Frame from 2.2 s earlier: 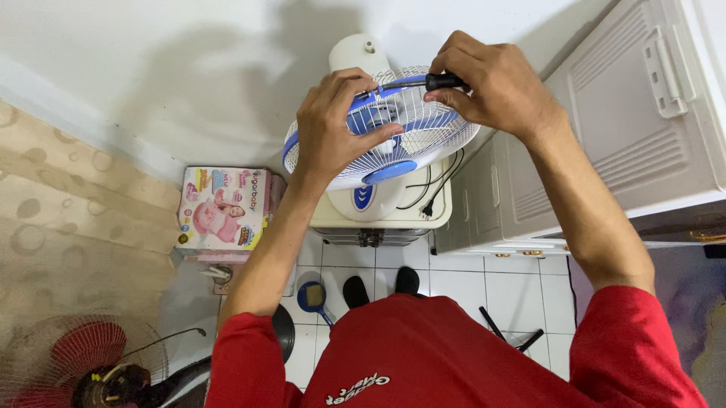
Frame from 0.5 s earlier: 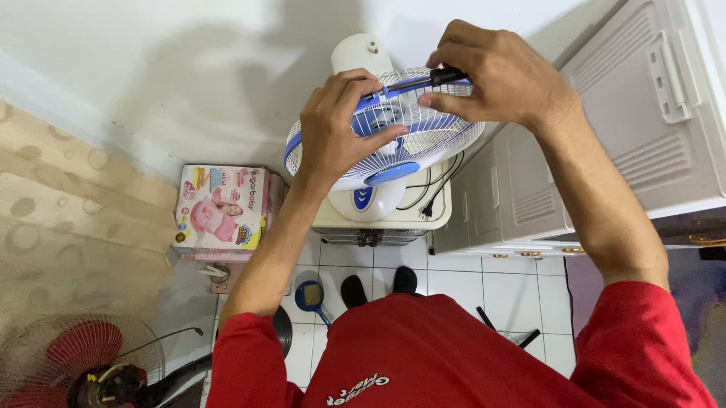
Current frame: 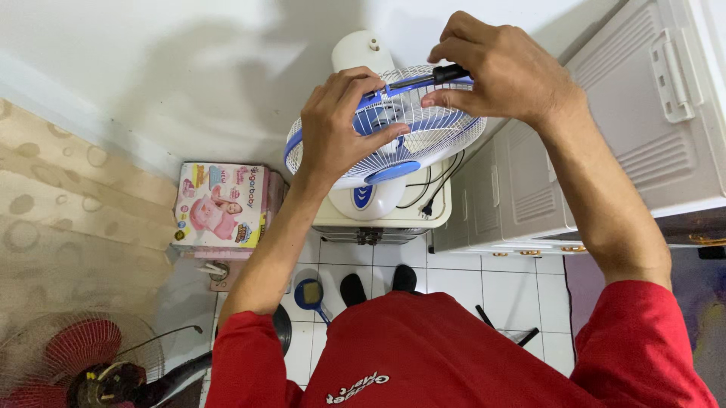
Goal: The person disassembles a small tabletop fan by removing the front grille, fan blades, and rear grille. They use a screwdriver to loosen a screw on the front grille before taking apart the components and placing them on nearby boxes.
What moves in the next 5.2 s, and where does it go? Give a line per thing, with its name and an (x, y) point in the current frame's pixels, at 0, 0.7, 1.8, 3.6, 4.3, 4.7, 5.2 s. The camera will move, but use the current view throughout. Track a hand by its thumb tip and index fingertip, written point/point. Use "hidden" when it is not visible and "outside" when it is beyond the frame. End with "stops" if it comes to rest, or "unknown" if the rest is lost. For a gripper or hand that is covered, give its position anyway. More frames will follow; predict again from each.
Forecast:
black-handled screwdriver: (436, 76) (436, 78) (436, 76) (407, 211) (407, 207) (406, 214) (406, 214)
right hand: (430, 96)/(441, 65) (434, 94)/(444, 71) (433, 95)/(447, 67) (412, 215)/(409, 210) (406, 200)/(409, 189) (390, 175)/(445, 149) (382, 170)/(463, 126)

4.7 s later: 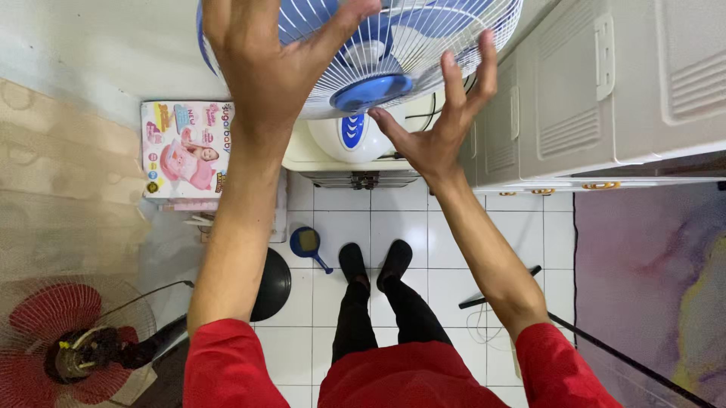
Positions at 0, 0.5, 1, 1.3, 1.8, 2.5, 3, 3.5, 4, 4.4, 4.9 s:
white front grille with blue center: hidden (360, 55) (342, 38) (346, 43) (358, 52) (355, 66) (356, 100) (370, 113) (383, 133) (395, 156) (405, 154)
blue grille retaining ring: hidden (357, 19) outside (342, 10) (352, 21) (352, 23) (356, 21) (359, 22) (364, 32) (371, 34) (379, 30)
right hand: (373, 110)/(450, 65) (361, 102)/(481, 18) (363, 78)/outside (392, 69)/outside (379, 81)/outside (386, 110)/(526, 1) (429, 99)/(497, 80) (459, 138)/(509, 128) (486, 166)/(517, 155) (499, 189)/(524, 180) (500, 186)/(525, 182)

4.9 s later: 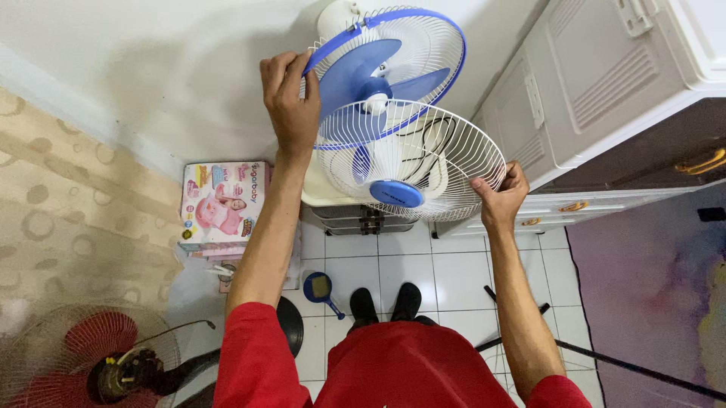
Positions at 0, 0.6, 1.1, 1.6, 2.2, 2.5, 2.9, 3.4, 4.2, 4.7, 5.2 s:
white front grille with blue center: (406, 164) (404, 168) (403, 169) (408, 174) (407, 198) (416, 199) (428, 208) (387, 219) (365, 266) (359, 271) (327, 247)
blue grille retaining ring: (382, 79) (381, 77) (385, 121) (376, 135) (408, 177) (429, 179) (446, 188) (382, 246) (349, 303) (346, 282) (313, 249)
left hand: (311, 69)/(308, 51) (310, 71)/(307, 57) (313, 92)/(314, 78) (362, 127)/(350, 105) (388, 158)/(380, 146) (403, 177)/(396, 178) (411, 211)/(399, 204) (403, 293)/(398, 283) (367, 392)/(357, 356) (289, 301)/(286, 277) (270, 288)/(259, 269)
right hand: (475, 178)/(495, 176) (471, 181)/(490, 179) (469, 181)/(489, 180) (476, 186)/(494, 185) (487, 174)/(491, 187) (498, 167)/(499, 187) (504, 169)/(504, 189) (507, 203)/(489, 202) (448, 279)/(455, 256) (443, 263)/(451, 242) (401, 239)/(409, 215)

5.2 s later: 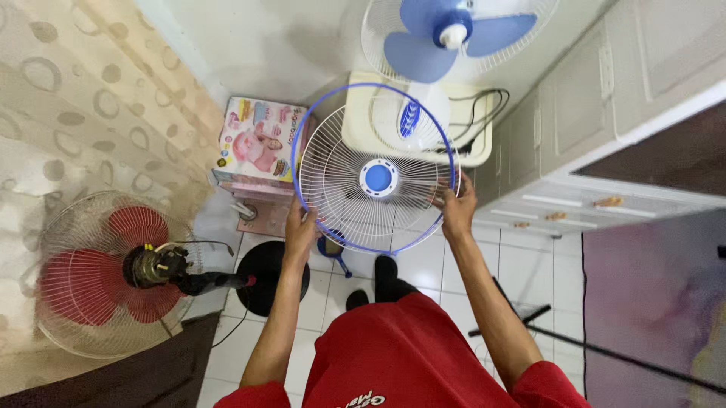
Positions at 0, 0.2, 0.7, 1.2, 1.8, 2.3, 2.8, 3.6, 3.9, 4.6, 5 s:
white front grille with blue center: (380, 177) (371, 165) (342, 159) (285, 154) (269, 149) (282, 153) (281, 151) (257, 138) stops
blue grille retaining ring: (374, 168) (366, 159) (336, 156) (281, 153) (265, 148) (279, 152) (279, 150) (254, 137) stops
left hand: (314, 208)/(307, 188) (311, 207)/(306, 197) (298, 216)/(287, 202) (251, 212)/(242, 203) (246, 194)/(234, 185) (262, 188)/(251, 184) (264, 185)/(251, 178) (281, 167)/(261, 154) (291, 165)/(272, 145) (348, 121)/(341, 88) (378, 88)/(365, 59)
right hand: (445, 190)/(456, 170) (438, 177)/(446, 153) (411, 162)/(414, 138) (353, 172)/(362, 139) (324, 162)/(327, 151) (327, 164)/(329, 149) (324, 160)/(326, 148) (302, 162)/(303, 143) (305, 160)/(309, 138) (377, 143)/(395, 117) (413, 116)/(433, 92)

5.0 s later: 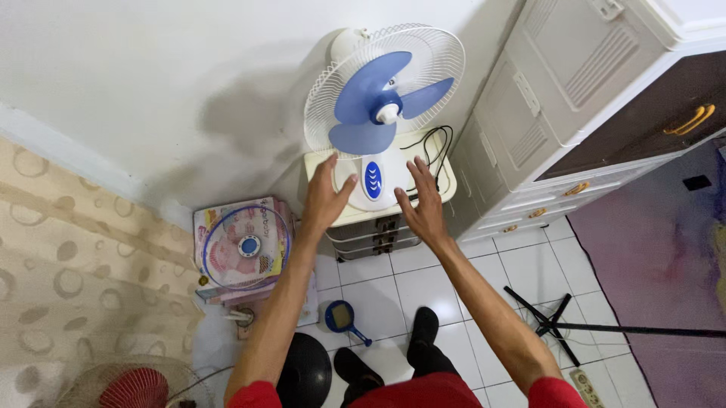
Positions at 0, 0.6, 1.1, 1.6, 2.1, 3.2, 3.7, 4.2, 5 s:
left hand: (356, 175)/(334, 151) (360, 138)/(347, 130) (358, 119)/(359, 120) (359, 111)/(358, 124) (356, 105)/(355, 108) (355, 115)/(361, 115) (356, 116)/(365, 117) stops
right hand: (397, 190)/(409, 163) (420, 151)/(425, 129) (414, 145)/(415, 129) (394, 132)/(396, 124) (374, 119)/(373, 133) (373, 115)/(384, 128) (385, 107)/(388, 122) stops

